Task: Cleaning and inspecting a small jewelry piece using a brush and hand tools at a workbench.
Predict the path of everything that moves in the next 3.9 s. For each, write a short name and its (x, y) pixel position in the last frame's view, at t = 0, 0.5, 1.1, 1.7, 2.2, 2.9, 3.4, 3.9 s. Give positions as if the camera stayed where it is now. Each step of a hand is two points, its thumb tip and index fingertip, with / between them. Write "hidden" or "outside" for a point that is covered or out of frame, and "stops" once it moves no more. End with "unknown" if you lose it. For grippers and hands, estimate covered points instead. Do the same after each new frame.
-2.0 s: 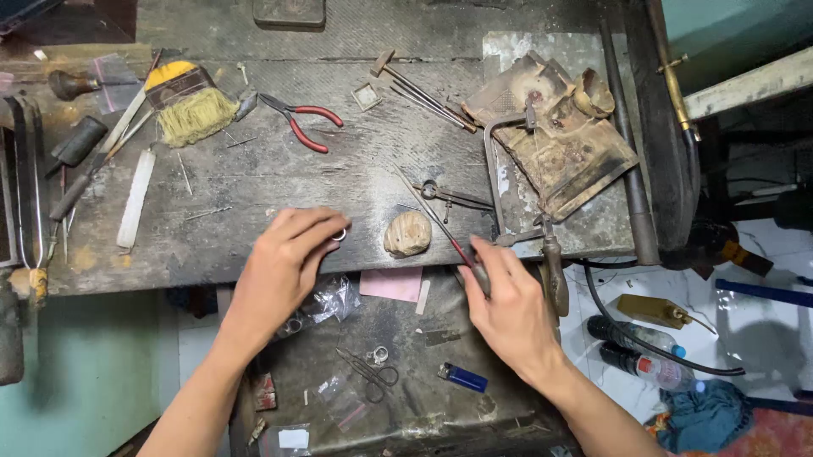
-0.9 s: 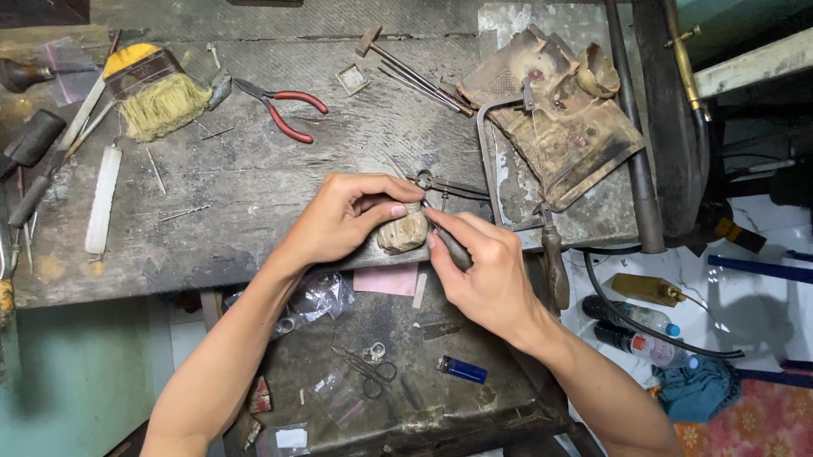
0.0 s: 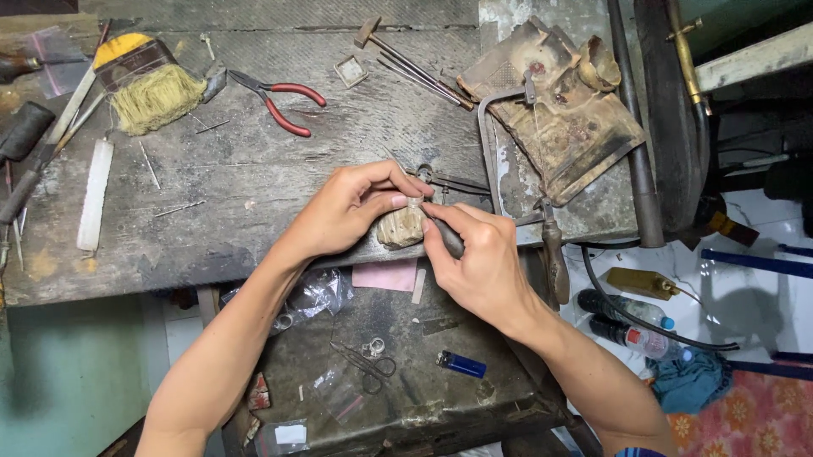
right hand: (429, 218)/(420, 213) (428, 220)/(420, 213) (427, 220)/(418, 211) (430, 218)/(418, 208) (429, 216)/(417, 208) (430, 217)/(441, 226) (440, 225)/(437, 210) (439, 224)/(453, 230)

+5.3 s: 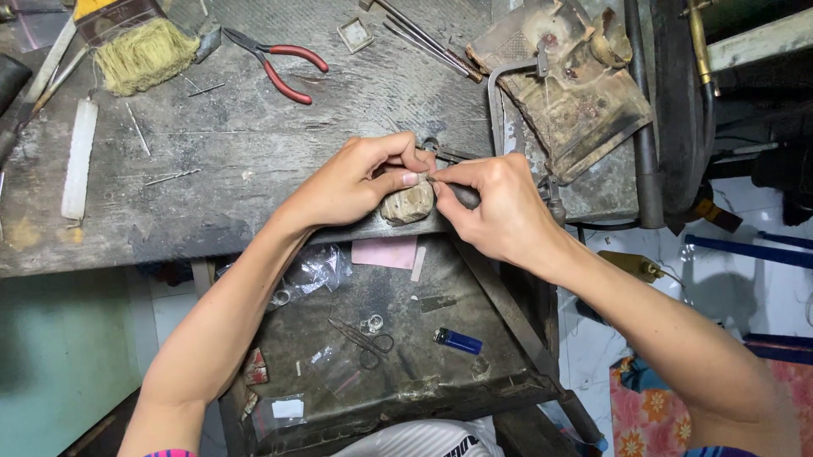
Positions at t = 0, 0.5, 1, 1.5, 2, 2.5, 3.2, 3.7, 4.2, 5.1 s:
silver ring: (424, 176) (423, 177) (424, 176) (421, 175) (421, 177) (422, 177) (422, 179) (422, 175) (411, 186) (423, 196)
pin vise with dark bulbous handle: (462, 193) (462, 193) (460, 190) (458, 187) (456, 184) (457, 182) (457, 179) (467, 186) (458, 217) (464, 227)
left hand: (420, 178)/(424, 175) (420, 176)/(421, 174) (420, 176)/(424, 173) (419, 177)/(425, 174) (420, 177)/(428, 176) (421, 177)/(428, 176) (419, 180)/(427, 179) (416, 181)/(414, 174) (407, 199)/(394, 172) (416, 206)/(405, 182)
right hand: (441, 187)/(426, 191) (439, 188)/(426, 192) (442, 196)/(454, 201) (446, 195)/(457, 192) (441, 184)/(456, 205) (449, 194)/(461, 198) (437, 191)/(441, 204) (444, 175)/(427, 145) (424, 193)/(427, 182) (434, 201)/(433, 196)

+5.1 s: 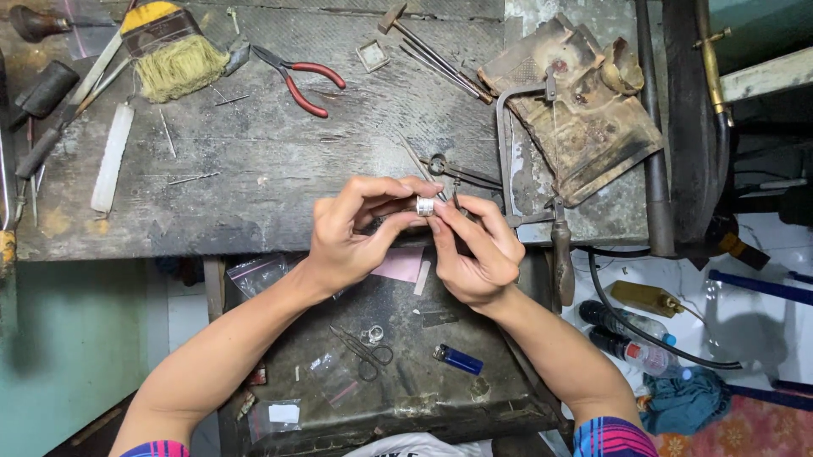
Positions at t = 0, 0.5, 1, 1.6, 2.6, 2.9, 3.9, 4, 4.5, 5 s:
silver ring: (426, 206) (420, 193) (418, 185) (426, 192) stops
pin vise with dark bulbous handle: (465, 239) (463, 234) (458, 222) (456, 231) (458, 229) (458, 228) (457, 227) (458, 227) (456, 215) (461, 210)
left hand: (418, 215)/(408, 191) (416, 198)/(414, 177) (412, 190)/(424, 166) (420, 194)/(430, 185) (423, 193)/(431, 187) (420, 192)/(431, 186) (419, 195)/(430, 191) (419, 197)/(430, 193) (424, 195)/(425, 193) (421, 193)/(421, 193)
right hand: (436, 212)/(436, 207) (434, 209)/(434, 202) (437, 203)/(442, 183) (438, 217)/(430, 199) (441, 211)/(428, 203) (442, 212)/(429, 206) (441, 212)/(429, 205) (441, 210)/(428, 205) (443, 205)/(445, 210) (440, 205)/(444, 213)

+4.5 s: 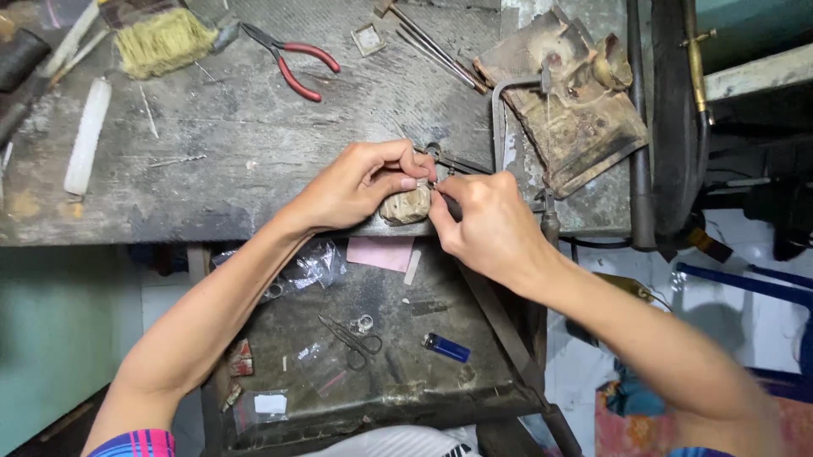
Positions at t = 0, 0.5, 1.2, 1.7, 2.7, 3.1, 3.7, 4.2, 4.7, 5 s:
silver ring: (422, 183) (421, 183) (420, 184) (420, 182) (410, 163) (422, 181) stops
left hand: (420, 183)/(421, 182) (417, 182)/(417, 182) (416, 184)/(418, 184) (417, 183)/(419, 181) (413, 170)/(428, 145) (415, 181)/(429, 175) (417, 181)/(426, 178) stops
right hand: (439, 194)/(440, 199) (435, 195)/(438, 203) (443, 202)/(444, 193) (446, 197)/(449, 203) (445, 206)/(435, 183) (437, 200)/(424, 191) (437, 197)/(422, 194) (436, 196)/(421, 193) (435, 196)/(422, 193) (438, 196)/(432, 197)

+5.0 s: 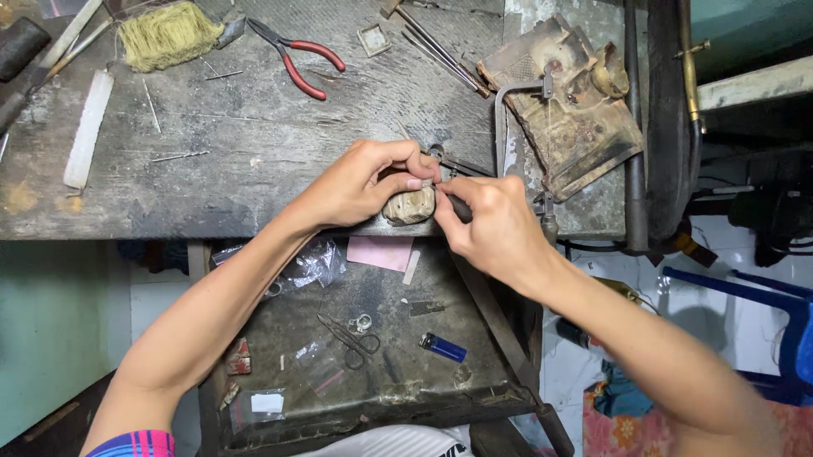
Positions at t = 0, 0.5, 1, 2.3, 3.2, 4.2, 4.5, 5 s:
pin vise with dark bulbous handle: (459, 207) hidden hidden hidden (462, 210) (466, 221) stops
left hand: (424, 181)/(428, 180) (423, 182)/(425, 182) (421, 183)/(425, 181) (420, 188)/(421, 184) (412, 182)/(409, 168) (419, 193)/(417, 172) stops
right hand: (443, 195)/(437, 197) (440, 200)/(448, 206) (439, 199)/(462, 214) (434, 204)/(451, 203) (426, 183)/(426, 178) (434, 191)/(432, 188) stops

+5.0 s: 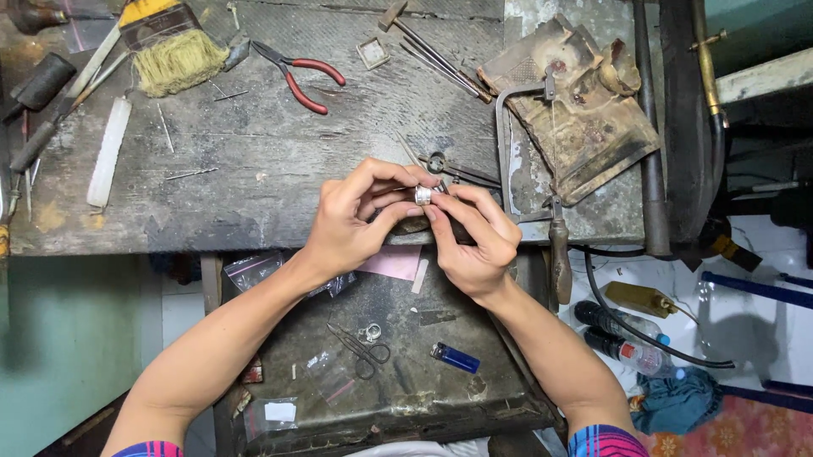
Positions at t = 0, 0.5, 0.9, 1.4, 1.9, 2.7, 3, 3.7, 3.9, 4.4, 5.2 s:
silver ring: (423, 196) (424, 196) (424, 196) (424, 197) (421, 191) (407, 193) (428, 313) hidden hidden hidden hidden
pin vise with dark bulbous handle: (462, 230) (462, 230) (461, 229) (460, 231) (460, 229) (475, 234) (377, 208) (198, 161) stops
jeweler's saw with wooden handle: (540, 193) (540, 193) (540, 193) (540, 193) (540, 193) (540, 193) (540, 193) (540, 193) (540, 193) (542, 198) (573, 100)
left hand: (419, 205)/(416, 184) (419, 206)/(415, 186) (421, 206)/(415, 185) (427, 205)/(418, 186) (417, 199)/(412, 179) (410, 204)/(412, 168) (432, 321)/(417, 310) (405, 306)/(418, 308) (397, 338)/(404, 340) (425, 376)/(404, 360) (404, 365)/(414, 308)
right hand: (431, 201)/(431, 196) (434, 201)/(433, 199) (432, 202)/(431, 200) (432, 202)/(431, 199) (436, 203)/(432, 197) (464, 213)/(461, 184) (344, 174)/(314, 98) (197, 279)/(193, 218) (323, 376)/(335, 370) (536, 253)/(572, 224) (604, 125)/(633, 98)

